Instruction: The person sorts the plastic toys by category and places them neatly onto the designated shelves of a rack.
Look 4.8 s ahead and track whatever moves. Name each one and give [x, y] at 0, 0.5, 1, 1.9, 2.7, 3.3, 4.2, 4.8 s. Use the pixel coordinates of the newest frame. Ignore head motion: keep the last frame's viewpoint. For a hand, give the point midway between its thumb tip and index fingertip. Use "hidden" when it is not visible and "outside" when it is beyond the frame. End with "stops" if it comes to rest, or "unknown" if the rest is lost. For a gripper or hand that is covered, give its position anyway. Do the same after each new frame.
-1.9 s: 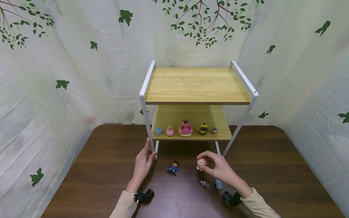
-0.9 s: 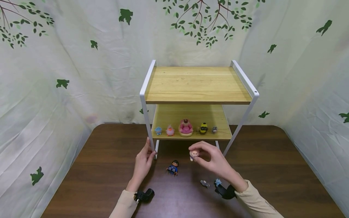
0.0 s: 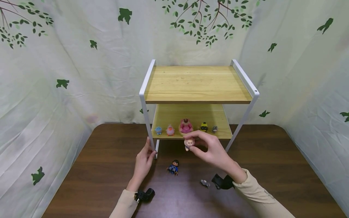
pink sheep figurine: [189, 144] [186, 139] [183, 133] [177, 120] [170, 107] [165, 95] [157, 85] [156, 87]
right hand: [182, 143] [178, 138] [176, 132] [170, 119] [163, 106] [157, 95] [150, 84] [148, 86]

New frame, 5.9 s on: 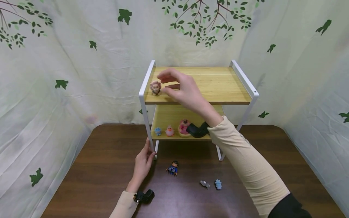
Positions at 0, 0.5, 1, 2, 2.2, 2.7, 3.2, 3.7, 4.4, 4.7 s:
right hand: [156, 84] [164, 86] [170, 92] [177, 113] [177, 118] [177, 130] [177, 138] [178, 146] [172, 154] [170, 158]

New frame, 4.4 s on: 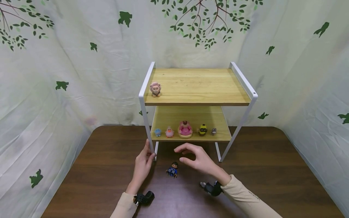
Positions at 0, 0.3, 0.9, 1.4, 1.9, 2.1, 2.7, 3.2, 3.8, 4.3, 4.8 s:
toy person in blue jacket: [173, 170] [173, 170] [173, 170] [173, 171] [172, 170] [172, 170] [173, 170] [174, 169] [174, 169] [175, 167] [175, 163]
right hand: [172, 155] [170, 159] [169, 166] [168, 169] [166, 170] [165, 170] [167, 168] [168, 167] [168, 167] [169, 165] [169, 162]

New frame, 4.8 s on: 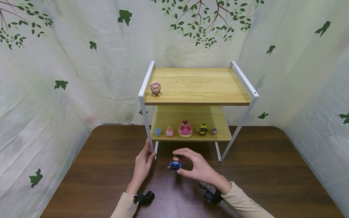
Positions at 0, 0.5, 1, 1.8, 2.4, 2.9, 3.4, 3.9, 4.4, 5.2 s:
toy person in blue jacket: [175, 163] [176, 160] [178, 154] [180, 149] [182, 142] [184, 134] [185, 124] [184, 115] [180, 103] [175, 93]
right hand: [169, 162] [171, 159] [173, 153] [176, 147] [177, 140] [179, 132] [180, 123] [179, 113] [176, 101] [171, 90]

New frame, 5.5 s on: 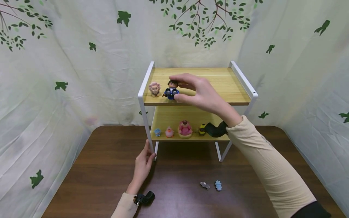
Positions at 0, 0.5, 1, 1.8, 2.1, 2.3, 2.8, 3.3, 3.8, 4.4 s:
right hand: [167, 87] [165, 86] [165, 84] [167, 84] [171, 83] [176, 83] [185, 90] [193, 100] [197, 116] [197, 135]

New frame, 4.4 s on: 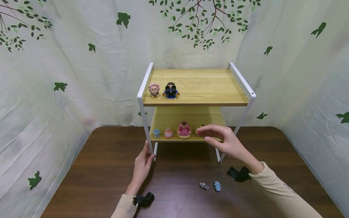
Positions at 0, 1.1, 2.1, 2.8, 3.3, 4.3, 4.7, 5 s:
small gray animal figurine: [204, 186] [204, 186] [204, 186] [203, 186] [202, 186] [203, 178] stops
right hand: [196, 135] [194, 158] [198, 177] [196, 185] [195, 186] [195, 178] stops

